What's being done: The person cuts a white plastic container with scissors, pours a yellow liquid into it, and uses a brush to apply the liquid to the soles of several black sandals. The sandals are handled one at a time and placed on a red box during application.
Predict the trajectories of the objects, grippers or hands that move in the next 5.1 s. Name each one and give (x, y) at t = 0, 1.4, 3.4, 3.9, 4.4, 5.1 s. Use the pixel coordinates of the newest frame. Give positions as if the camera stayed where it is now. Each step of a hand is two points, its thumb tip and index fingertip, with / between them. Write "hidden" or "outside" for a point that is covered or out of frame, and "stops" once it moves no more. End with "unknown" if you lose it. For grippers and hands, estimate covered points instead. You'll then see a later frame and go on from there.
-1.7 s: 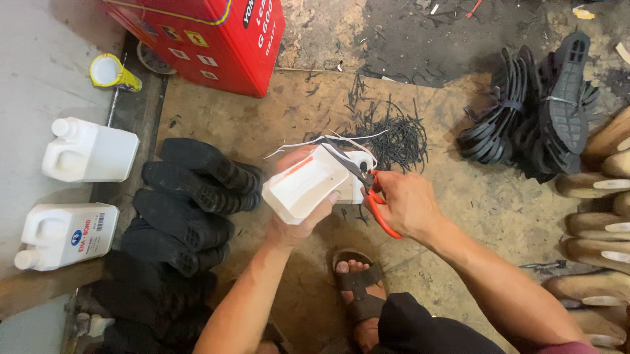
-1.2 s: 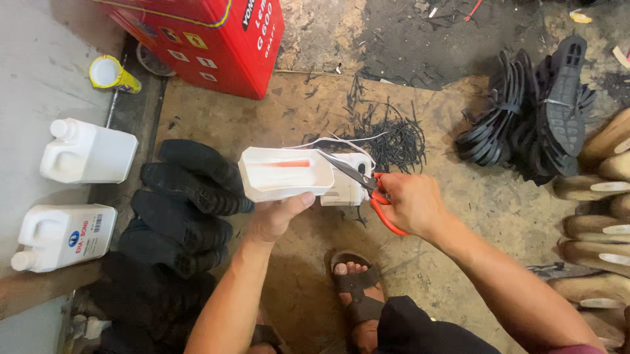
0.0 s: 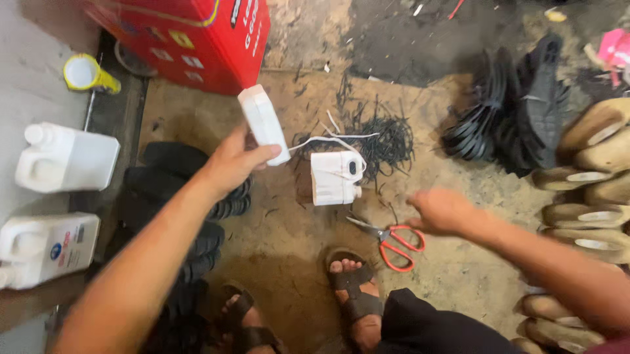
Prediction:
white cut plastic tray: (264, 125) (297, 133) (267, 139) (273, 140) (280, 138) (267, 122)
cut white jug top with handle: (335, 178) (335, 178) (335, 178) (336, 190) (327, 190) (374, 98)
thin white plastic strips: (335, 141) (325, 161) (383, 122) hidden hidden hidden
pile of black rubber trimmings: (379, 141) (379, 141) (379, 141) (379, 141) (379, 141) (331, 136)
left hand: (275, 150)/(272, 131) (306, 154)/(299, 133) (277, 161)/(264, 135) (284, 163)/(272, 137) (289, 162)/(278, 135) (284, 143)/(268, 115)
right hand: (411, 225)/(413, 207) (313, 184)/(320, 178) (411, 108)/(398, 106) (336, 194)/(347, 152) (323, 205)/(330, 171) (374, 127)/(390, 99)

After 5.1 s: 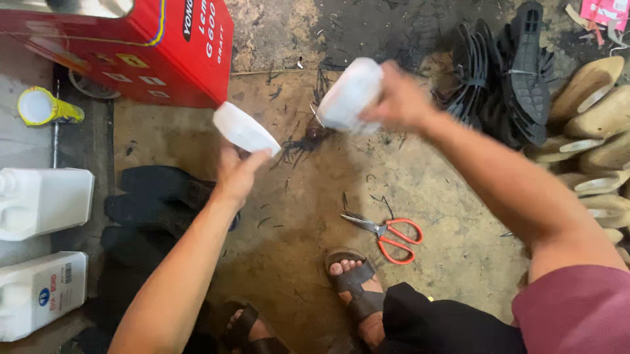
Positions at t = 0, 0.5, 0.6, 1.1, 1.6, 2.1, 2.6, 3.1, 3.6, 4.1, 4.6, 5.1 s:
white cut plastic tray: (246, 131) (225, 123) (224, 123) (258, 145) (288, 170) (305, 167) (315, 179) (310, 182) (308, 183) (304, 182) (353, 171) (353, 171)
cut white jug top with handle: (351, 96) (337, 71) (337, 161) (334, 182) (405, 92) (390, 118) (323, 127) (351, 102) hidden hidden hidden hidden
pile of black rubber trimmings: (315, 136) (395, 48) (385, 66) (385, 66) (380, 55) stops
left hand: (267, 149)/(246, 122) (249, 143)/(232, 119) (248, 142)/(235, 122) (274, 165)/(255, 140) (291, 189)/(278, 162) (301, 181)/(291, 156) (301, 150)/(296, 139) (294, 172)/(291, 161) (293, 183)/(292, 169) (268, 193)/(279, 155) (295, 183)/(302, 146) (290, 188)/(292, 152)
right hand: (358, 120)/(371, 88) (338, 92)/(357, 55) (349, 177)/(331, 141) (345, 176)/(333, 148) (400, 121)/(410, 92) (399, 135)/(402, 100) (325, 140)/(330, 108) (355, 103)/(361, 95) (349, 153)/(355, 119) (354, 255)/(362, 225) (459, 226)/(483, 213) (498, 112)/(515, 102)

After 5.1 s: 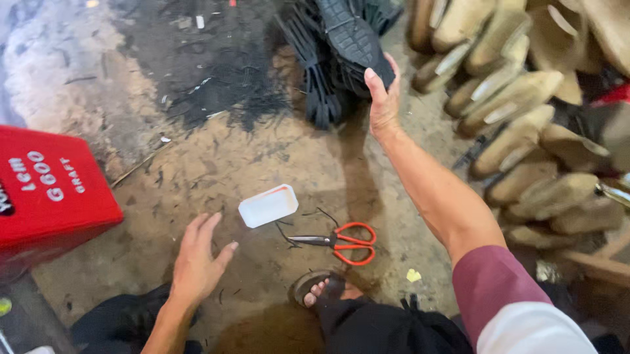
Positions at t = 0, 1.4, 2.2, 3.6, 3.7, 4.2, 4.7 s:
orange-handled scissors: (332, 241) (332, 241) (332, 241) (332, 241) (332, 241) (332, 241) (365, 241)
tied bundle of black soles: (354, 34) (359, 32) (319, 65) (319, 65) (319, 65) (319, 65) hidden
black rubber strap loop: hidden hidden hidden (354, 141) (368, 141) (364, 128) hidden
left hand: (233, 245)/(216, 213) (221, 263)/(209, 230) (192, 253)/(183, 223) (189, 280)/(178, 246) (190, 280)/(179, 245) (191, 321)/(185, 285) (188, 330)/(180, 294)
right hand: (367, 66)/(382, 43) (387, 39)/(391, 6) (465, 243)/(474, 211) (372, 129)/(379, 99) (366, 189)/(370, 157) (362, 147)/(365, 145) (383, 258)/(380, 230)

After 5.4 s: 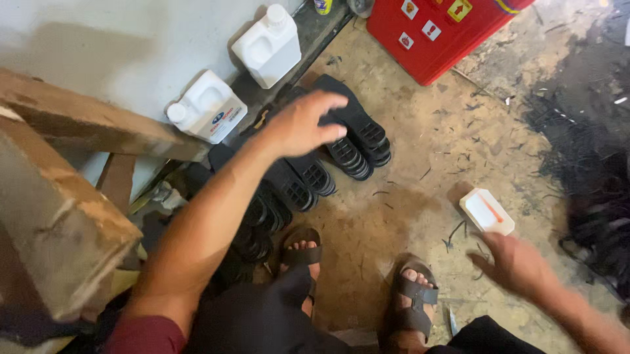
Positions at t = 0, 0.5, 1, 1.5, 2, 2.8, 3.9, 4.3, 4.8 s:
white cut plastic tray: (487, 212) (487, 212) (487, 212) (471, 203) (473, 182) (460, 161) (466, 150) stops
white jug with blue logo label: (210, 108) (210, 108) (210, 108) (210, 108) (210, 105) (218, 104) (307, 105) (468, 187) (513, 200)
left hand: (343, 134)/(345, 101) (352, 176)/(359, 147) (276, 46)/(267, 12) (227, 52)/(218, 31) (173, 93)/(163, 83) (155, 37)/(170, 48) (279, 110)/(314, 86) (472, 178)/(517, 175) (249, 56)/outside
right hand: (471, 258)/(475, 235) (441, 251)/(434, 225) (435, 273)/(437, 248) (461, 226)/(483, 193) (461, 202)/(486, 172) (450, 194)/(479, 166) (394, 198)/(422, 158) (439, 205)/(485, 165) (500, 211)/(549, 210)

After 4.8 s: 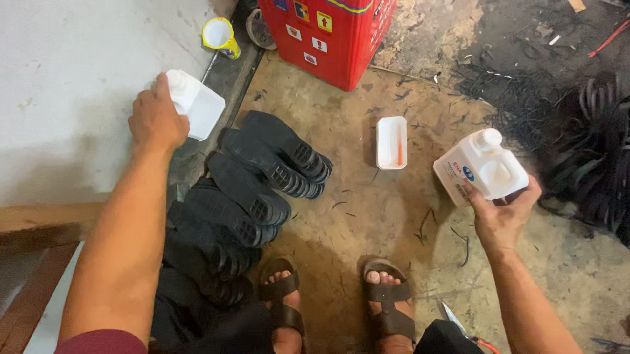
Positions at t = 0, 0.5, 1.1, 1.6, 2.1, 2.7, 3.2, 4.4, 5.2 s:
white cut plastic tray: (392, 143) (392, 143) (392, 143) (386, 145) (397, 123) stops
white jug with blue logo label: (479, 169) (480, 171) (463, 181) (462, 187) (457, 188) (405, 194) (411, 194) (406, 201) (398, 197)
plain white jug: (193, 105) (162, 156) (152, 160) stops
left hand: (184, 114)/(161, 69) (135, 164)/(127, 151) (279, 133)/(275, 107) (358, 188)/(367, 164) (367, 185)/(381, 164) (382, 187)/(399, 181) (387, 188)/(400, 179) (379, 205)/(387, 196) (366, 200)/(378, 191)
right hand: (468, 184)/(517, 170) (467, 187)/(515, 170) (452, 200)/(496, 173) (447, 198)/(493, 174) (447, 207)/(486, 184) (407, 221)/(429, 182) (413, 216)/(429, 184) outside outside

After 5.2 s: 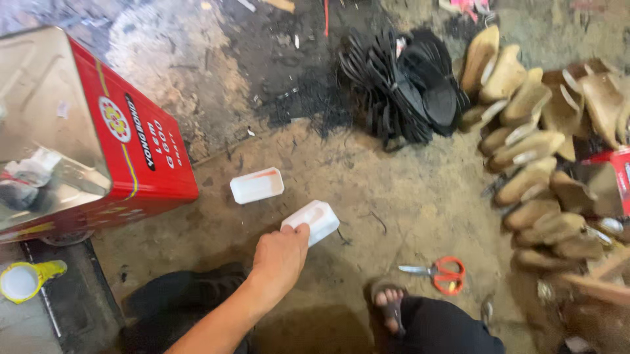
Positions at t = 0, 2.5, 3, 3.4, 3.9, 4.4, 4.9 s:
white jug with blue logo label: (311, 222) hidden hidden (282, 229) (271, 232) (262, 265) (333, 225)
small red Yongbond tin: (608, 182) outside outside (551, 208) (382, 200) (311, 214) (322, 195)
right hand: (423, 320)/(431, 315) outside outside unknown

